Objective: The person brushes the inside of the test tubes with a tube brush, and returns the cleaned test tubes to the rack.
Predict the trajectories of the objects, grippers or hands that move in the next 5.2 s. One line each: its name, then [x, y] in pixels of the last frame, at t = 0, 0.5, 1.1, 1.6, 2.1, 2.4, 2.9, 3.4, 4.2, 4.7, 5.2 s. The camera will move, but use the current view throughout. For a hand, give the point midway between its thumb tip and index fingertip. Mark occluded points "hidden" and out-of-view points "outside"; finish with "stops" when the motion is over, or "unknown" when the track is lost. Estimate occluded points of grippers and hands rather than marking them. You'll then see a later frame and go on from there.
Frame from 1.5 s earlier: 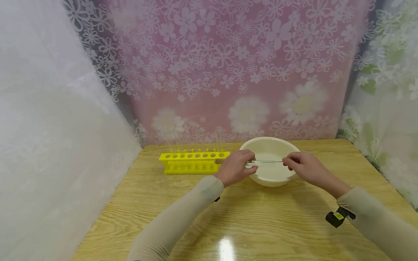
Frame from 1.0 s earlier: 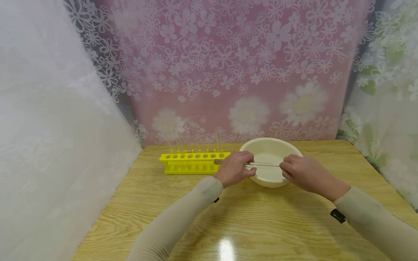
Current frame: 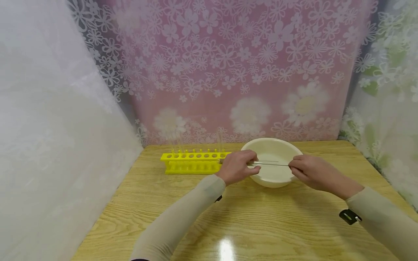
wire tube brush: [259, 163] [267, 164] [292, 160] [291, 160] [273, 160] [255, 161] [252, 163] [256, 164] [282, 160] [288, 158] [270, 160]
clear glass test tube: [241, 162] [241, 161] [235, 161] [236, 161] [239, 162] [242, 162] [238, 164] [240, 164] [230, 162] [233, 162] [237, 162]
left hand: [262, 166] [259, 166] [246, 164] [249, 164] [254, 165] [259, 165] [256, 166] [258, 166] [243, 165] [245, 163] [253, 164]
right hand: [293, 170] [301, 168] [325, 161] [326, 160] [306, 161] [285, 163] [281, 166] [287, 166] [315, 159] [322, 157] [302, 160]

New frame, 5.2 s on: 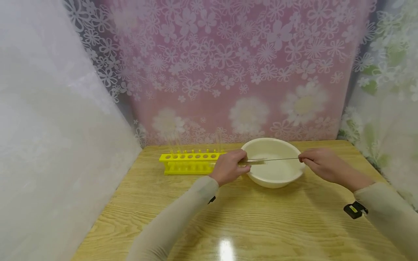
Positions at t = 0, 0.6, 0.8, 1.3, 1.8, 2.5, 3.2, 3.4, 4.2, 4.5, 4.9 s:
wire tube brush: [270, 160] [253, 163] [255, 164] [271, 160] [295, 156] [307, 155] stops
clear glass test tube: [236, 162] [239, 164] [240, 165] [233, 162] [228, 163] [227, 161] [229, 158] [230, 157] stops
left hand: [252, 165] [257, 166] [258, 167] [249, 165] [241, 165] [240, 163] [243, 160] [243, 160] stops
right hand: [302, 160] [284, 165] [286, 165] [304, 158] [331, 152] [345, 149] stops

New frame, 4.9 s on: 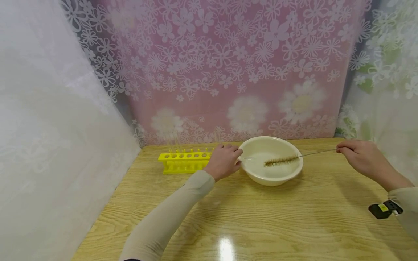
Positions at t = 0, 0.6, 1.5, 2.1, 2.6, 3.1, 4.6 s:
wire tube brush: [304, 155] [303, 156] [301, 157] [300, 158] [301, 158] [299, 159] [294, 161]
clear glass test tube: [231, 154] [225, 153] [196, 140] [179, 137] [180, 139] [181, 148] [181, 148]
left hand: [244, 157] [238, 152] [209, 135] [191, 130] [191, 134] [192, 142] [204, 148]
right hand: [339, 147] [338, 147] [334, 147] [334, 148] [335, 148] [332, 148] [322, 152]

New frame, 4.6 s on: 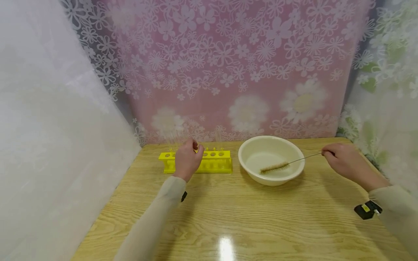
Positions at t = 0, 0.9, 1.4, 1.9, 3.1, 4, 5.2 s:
wire tube brush: [296, 161] [296, 162] [296, 159] [298, 153] [300, 151] [301, 151] [301, 146]
clear glass test tube: [219, 146] [219, 146] [219, 146] [217, 145] [213, 136] [223, 135] [234, 157]
left hand: [204, 147] [224, 142] [225, 142] [225, 142] [219, 129] [233, 130] [247, 156]
right hand: [324, 152] [325, 153] [327, 150] [332, 144] [335, 141] [336, 140] [341, 136]

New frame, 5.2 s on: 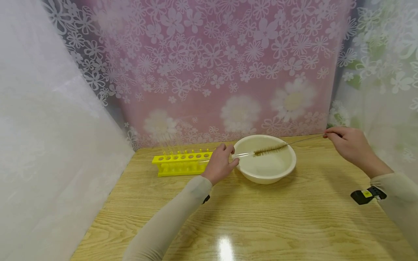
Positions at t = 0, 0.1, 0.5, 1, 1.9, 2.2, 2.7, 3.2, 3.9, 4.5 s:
wire tube brush: [292, 144] [292, 144] [290, 144] [287, 146] [259, 152] [247, 155] [246, 154] [245, 156] stops
clear glass test tube: [227, 157] [227, 157] [227, 158] [228, 157] [232, 157] [236, 156] [234, 157] [233, 158] stops
left hand: [240, 156] [240, 156] [241, 157] [243, 157] [249, 157] [253, 156] [252, 157] [251, 159] stops
right hand: [329, 132] [329, 132] [326, 134] [320, 137] [288, 144] [274, 149] [274, 151] [276, 156] [276, 154] [276, 160]

